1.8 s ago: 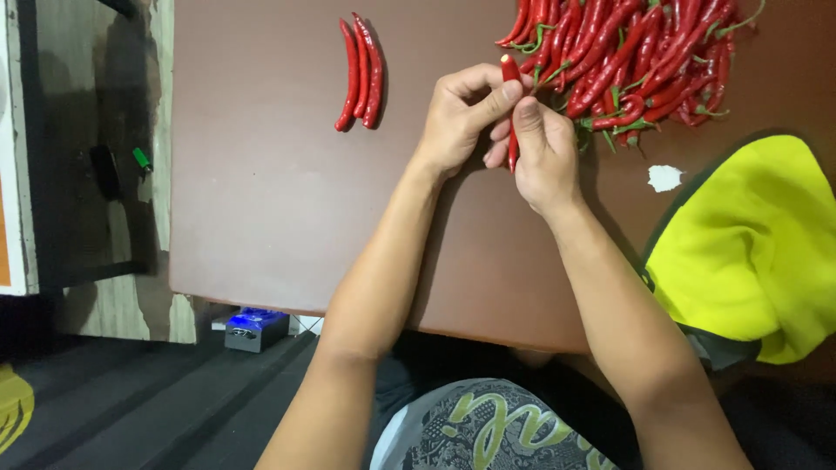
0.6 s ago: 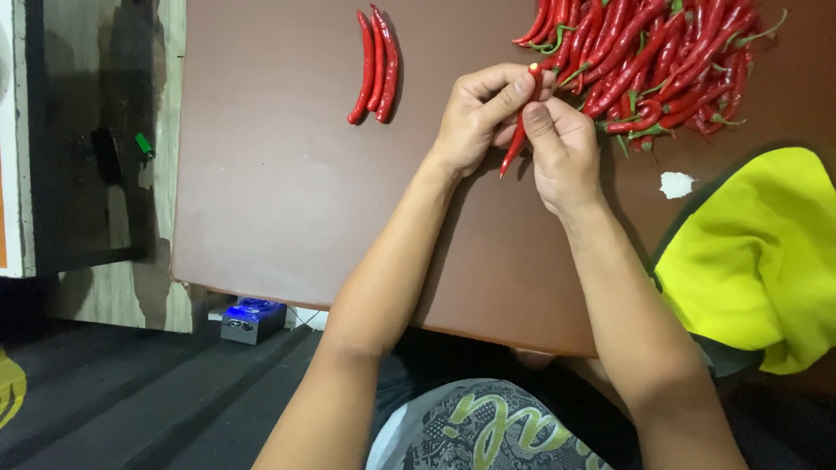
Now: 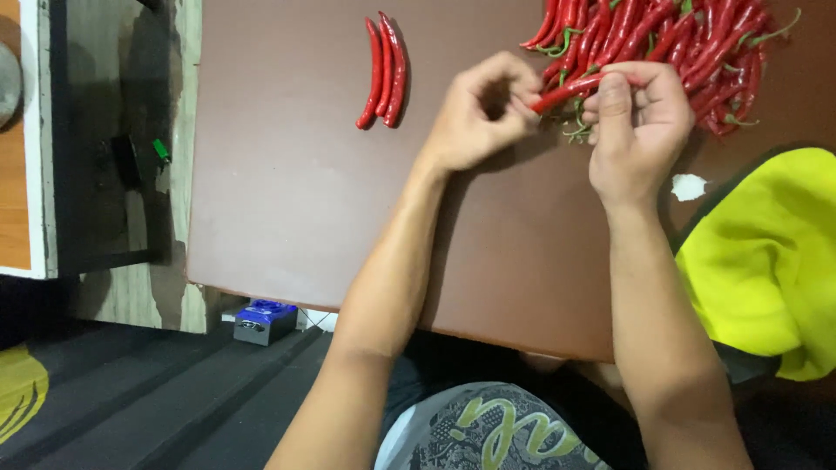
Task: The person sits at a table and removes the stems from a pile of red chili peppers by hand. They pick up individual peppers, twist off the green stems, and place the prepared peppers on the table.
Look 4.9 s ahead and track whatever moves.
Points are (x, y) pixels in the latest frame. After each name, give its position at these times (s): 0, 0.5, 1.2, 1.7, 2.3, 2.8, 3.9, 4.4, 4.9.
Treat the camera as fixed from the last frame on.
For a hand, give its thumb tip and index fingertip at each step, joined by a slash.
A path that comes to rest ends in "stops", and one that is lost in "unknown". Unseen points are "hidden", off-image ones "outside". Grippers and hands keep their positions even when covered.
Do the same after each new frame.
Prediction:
red chili pepper: (583, 85) (580, 137) (578, 160) (580, 149) (544, 82) (515, 104) (513, 114) (508, 115) (582, 97)
left hand: (526, 109)/(534, 95) (567, 176)/(568, 173) (561, 188)/(577, 189) (563, 172)/(578, 182) (551, 99)/(560, 100) (469, 39)/(478, 44) (508, 73)/(513, 70) (502, 71)/(509, 82) (544, 98)/(535, 96)
right hand: (615, 74)/(610, 75) (618, 88)/(574, 134) (627, 68)/(612, 108) (591, 93)/(602, 115) (554, 105)/(529, 103) (519, 127)/(509, 153) (508, 134)/(501, 154) (508, 134)/(506, 151) (546, 102)/(560, 86)

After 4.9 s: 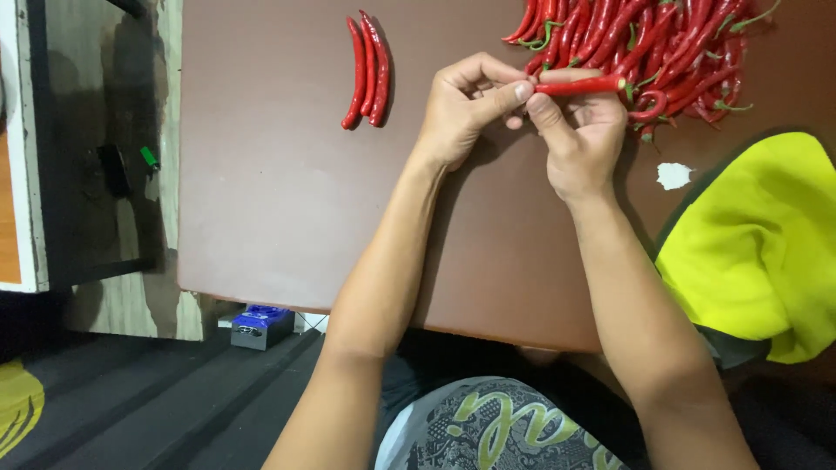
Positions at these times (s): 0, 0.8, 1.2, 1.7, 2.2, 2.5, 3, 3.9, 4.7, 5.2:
red chili pepper: (567, 89) (547, 64) (565, 94) (559, 106) (550, 82) (552, 85) (522, 106) (506, 109) stops
left hand: (529, 92)/(521, 89) (506, 76)/(508, 84) (528, 108)/(529, 115) (527, 123)/(527, 131) (531, 119)/(530, 111) (539, 94)/(520, 98) (525, 89)/(518, 98) (505, 73)/(504, 78) (501, 67)/(500, 72) (499, 65)/(496, 77)
right hand: (531, 95)/(545, 78) (576, 83)/(591, 58) (530, 103)/(535, 97) (579, 87)/(541, 111) (536, 94)/(540, 89) (552, 88)/(532, 88) (527, 100)/(512, 122) (506, 112)/(493, 129) stops

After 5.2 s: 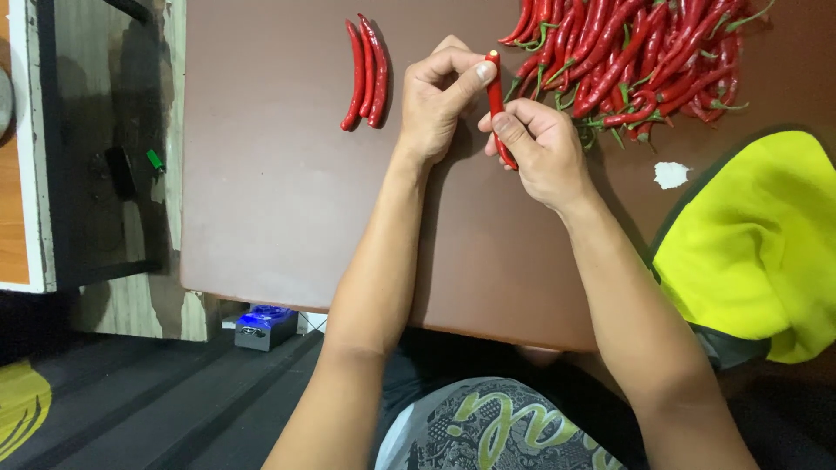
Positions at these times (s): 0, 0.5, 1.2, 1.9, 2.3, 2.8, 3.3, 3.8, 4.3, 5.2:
red chili pepper: (496, 110) (504, 110) (507, 102) (508, 103) (508, 107) (503, 95) (457, 57) (497, 79) (512, 100) (475, 71)
left hand: (490, 67)/(488, 78) (422, 26)/(435, 73) (513, 73)/(509, 92) (517, 88)/(515, 64) (517, 89)/(514, 91) (507, 78)/(516, 64) (442, 43)/(450, 22) (485, 65)/(505, 43) (503, 82)/(533, 63) (454, 43)/(477, 29)
right hand: (495, 114)/(484, 131) (507, 109)/(488, 129) (508, 102)/(503, 133) (514, 103)/(500, 119) (504, 106)/(491, 116) (510, 103)/(495, 124) (515, 149)/(490, 90) (499, 116)/(483, 117) (527, 101)/(492, 137) (506, 151)/(475, 112)

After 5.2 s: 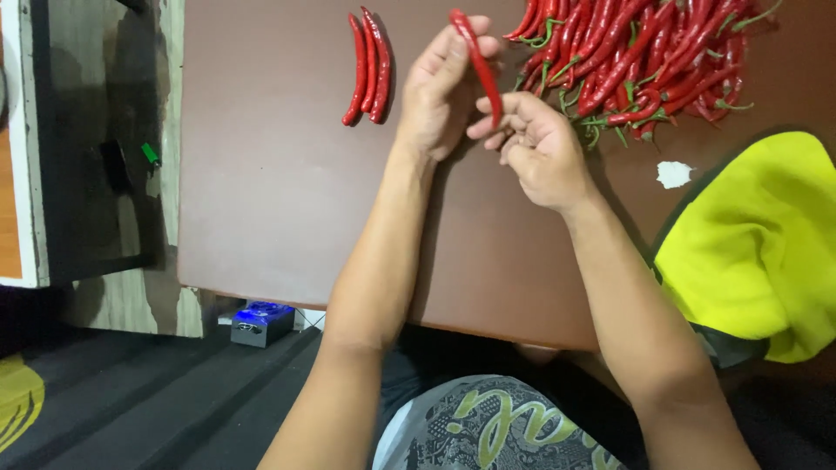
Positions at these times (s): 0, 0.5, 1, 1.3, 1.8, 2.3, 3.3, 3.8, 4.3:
red chili pepper: (482, 68) (510, 91) (507, 96) (482, 73) (511, 78) (488, 100) (518, 104) (515, 107) (506, 88)
left hand: (462, 39)/(485, 26) (513, 73)/(531, 61) (510, 72)/(533, 64) (470, 42)/(500, 39) (523, 88)/(537, 69) (444, 30)/(502, 71) (515, 84)/(546, 93) (512, 79)/(553, 89) (502, 64)/(515, 63)
right hand: (511, 149)/(481, 109) (509, 112)/(495, 117) (508, 109)/(491, 120) (512, 150)/(477, 110) (518, 100)/(499, 103) (488, 124)/(486, 135) (519, 102)/(495, 130) (527, 101)/(498, 99) (513, 134)/(503, 84)

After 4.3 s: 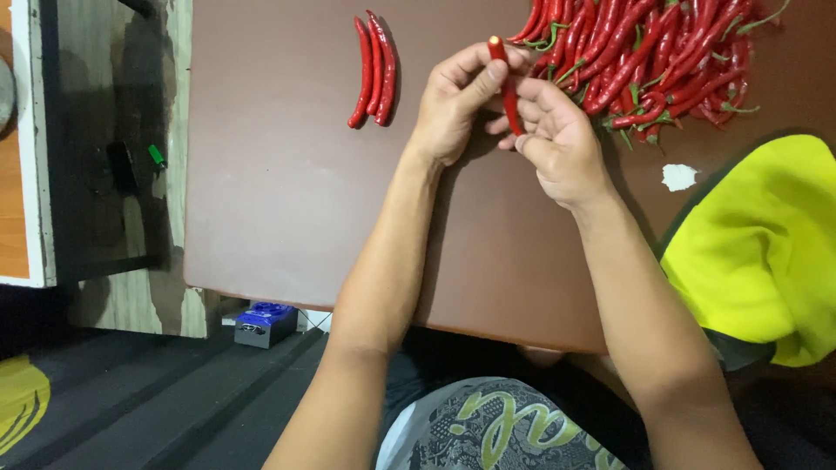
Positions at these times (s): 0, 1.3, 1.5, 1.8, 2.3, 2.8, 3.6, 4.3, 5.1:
red chili pepper: (508, 90) (514, 100) (513, 92) (518, 95) (501, 77) (517, 89) (512, 92) (516, 92) (525, 131)
left hand: (504, 66)/(517, 65) (504, 72)/(539, 75) (506, 71)/(532, 60) (522, 92)/(532, 64) (496, 67)/(509, 41) (515, 88)/(538, 61) (509, 80)/(538, 61) (520, 87)/(531, 74) (528, 109)/(543, 101)
right hand: (515, 136)/(505, 85) (510, 117)/(496, 120) (506, 132)/(498, 104) (519, 104)/(498, 118) (511, 145)/(493, 110) (517, 107)/(501, 120) (509, 121)/(490, 128) (514, 108)/(499, 105) (545, 100)/(508, 110)

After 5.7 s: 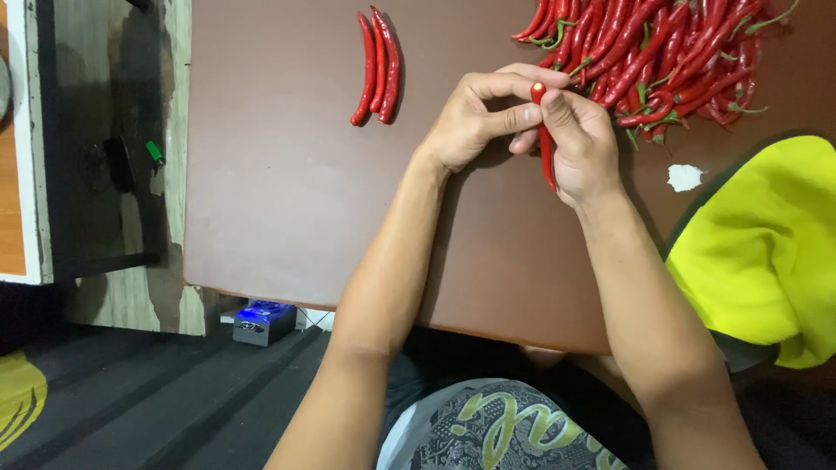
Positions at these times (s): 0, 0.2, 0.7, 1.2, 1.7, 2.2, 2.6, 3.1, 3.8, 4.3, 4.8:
red chili pepper: (545, 136) (546, 134) (537, 116) (499, 75) (527, 103) (527, 98) (528, 97) (525, 96) (526, 95) (532, 97) (534, 95)
left hand: (541, 112)/(550, 105) (541, 109)/(553, 99) (530, 85)/(540, 78) (476, 44)/(495, 31) (534, 88)/(531, 82) (529, 73)/(538, 77) (530, 80)/(529, 59) (513, 52)/(518, 75) (526, 66)/(540, 69) (533, 77)/(533, 62) (541, 80)/(544, 64)
right hand: (551, 91)/(516, 102) (552, 91)/(518, 107) (542, 92)/(520, 114) (513, 121)/(510, 108) (521, 101)/(511, 122) (516, 107)/(505, 127) (518, 105)/(504, 107) (511, 109)/(509, 117) (516, 105)/(511, 116) (522, 101)/(514, 118) (524, 100)/(509, 94)

